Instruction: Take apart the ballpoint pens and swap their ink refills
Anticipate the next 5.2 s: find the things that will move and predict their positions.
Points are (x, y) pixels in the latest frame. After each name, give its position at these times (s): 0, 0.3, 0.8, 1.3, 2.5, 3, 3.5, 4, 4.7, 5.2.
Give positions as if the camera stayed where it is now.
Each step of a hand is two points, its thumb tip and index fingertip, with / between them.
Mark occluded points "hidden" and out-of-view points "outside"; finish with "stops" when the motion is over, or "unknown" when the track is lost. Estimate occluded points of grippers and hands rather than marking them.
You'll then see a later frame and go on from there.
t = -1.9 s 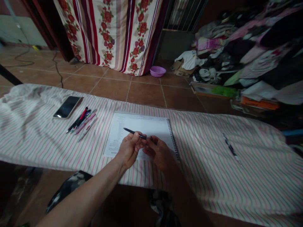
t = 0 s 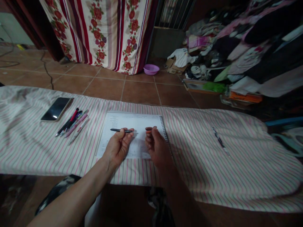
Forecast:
left hand: (124, 131)/(125, 130) (124, 131)/(126, 130) (125, 131)/(127, 130) (126, 131)/(128, 131) (127, 130)/(130, 132) (128, 130)/(129, 131) (130, 128)/(130, 131) (129, 129)/(131, 131) (128, 129)/(129, 128) (126, 130)/(126, 127)
right hand: (154, 126)/(147, 130) (145, 131)/(143, 132) (140, 134)/(139, 132) (140, 134)/(139, 132) (138, 135)/(137, 134) (138, 135)/(138, 134) (139, 135)/(138, 133) (137, 135)/(137, 133) (137, 133)/(138, 130) (138, 135)/(139, 128)

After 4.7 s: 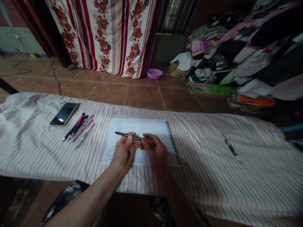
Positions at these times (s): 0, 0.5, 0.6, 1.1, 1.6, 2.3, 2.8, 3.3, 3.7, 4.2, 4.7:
left hand: (134, 135)/(134, 134) (131, 136)/(131, 133) (131, 136)/(131, 133) (131, 137)/(131, 134) (134, 137)/(131, 135) (133, 135)/(130, 134) (129, 134)/(128, 135) stops
right hand: (143, 140)/(143, 136) (143, 141)/(145, 134) (144, 140)/(145, 134) (144, 140)/(145, 138) (144, 141)/(143, 140) (144, 139)/(143, 137) (146, 138)/(146, 136) (148, 136)/(146, 135) stops

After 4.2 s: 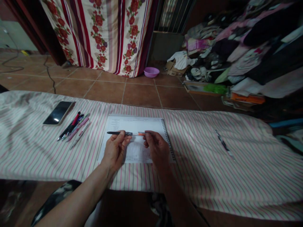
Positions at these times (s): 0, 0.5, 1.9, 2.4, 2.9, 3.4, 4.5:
black ballpoint pen barrel: (120, 133) (121, 133) (127, 137) (128, 138) (129, 137) (129, 136) (123, 149)
left hand: (123, 134)/(124, 133) (124, 134)/(124, 133) (130, 136)/(131, 138) (131, 137)/(135, 142) (133, 136)/(137, 144) (137, 140)/(137, 141) (139, 139)/(137, 139)
right hand: (147, 133)/(145, 133) (146, 133)/(144, 134) (143, 135)/(141, 134) (145, 134)/(143, 135) (147, 133)/(143, 135) (147, 134)/(145, 135) (142, 138)/(140, 138)

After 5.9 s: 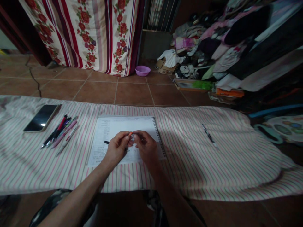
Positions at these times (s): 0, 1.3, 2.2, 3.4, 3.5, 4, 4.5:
black ballpoint pen barrel: (116, 146) (118, 145) (117, 144) (119, 143) stops
left hand: (131, 137)/(132, 135) (134, 139)/(133, 138) (133, 138)/(133, 137) (135, 139)/(131, 133) stops
right hand: (135, 136)/(133, 134) (136, 136)/(134, 137) (134, 135)/(135, 136) (139, 132)/(139, 135) (137, 133)/(136, 136) (137, 133)/(136, 136) (137, 137)/(136, 140)

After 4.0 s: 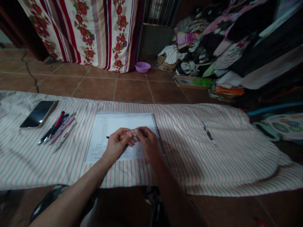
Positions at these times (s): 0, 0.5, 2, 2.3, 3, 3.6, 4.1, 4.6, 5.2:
right hand: (136, 130)/(135, 133) (136, 133)/(135, 137) (133, 133)/(136, 141) (132, 133)/(135, 140) (133, 132)/(134, 140) (133, 132)/(133, 137) (132, 133)/(132, 138) (133, 132)/(133, 140) (135, 130)/(134, 132)

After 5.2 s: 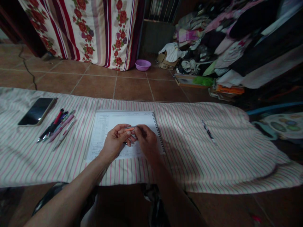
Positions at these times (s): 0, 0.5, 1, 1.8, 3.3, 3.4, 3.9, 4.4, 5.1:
small orange and white pen part: (130, 129) (131, 129) (129, 126) (129, 128) (131, 136) (131, 135) (129, 133) stops
left hand: (133, 132)/(131, 127) (135, 133)/(130, 129) (129, 128)/(125, 128) (132, 131)/(130, 128) (132, 137)/(132, 140) (133, 136)/(132, 139) (132, 135)/(130, 136) stops
right hand: (136, 128)/(134, 130) (136, 127)/(131, 130) (134, 128)/(133, 128) (134, 128)/(135, 128) (134, 135)/(138, 144) (133, 134)/(138, 143) (133, 133)/(135, 142) (134, 131)/(132, 132) (133, 134)/(132, 134)

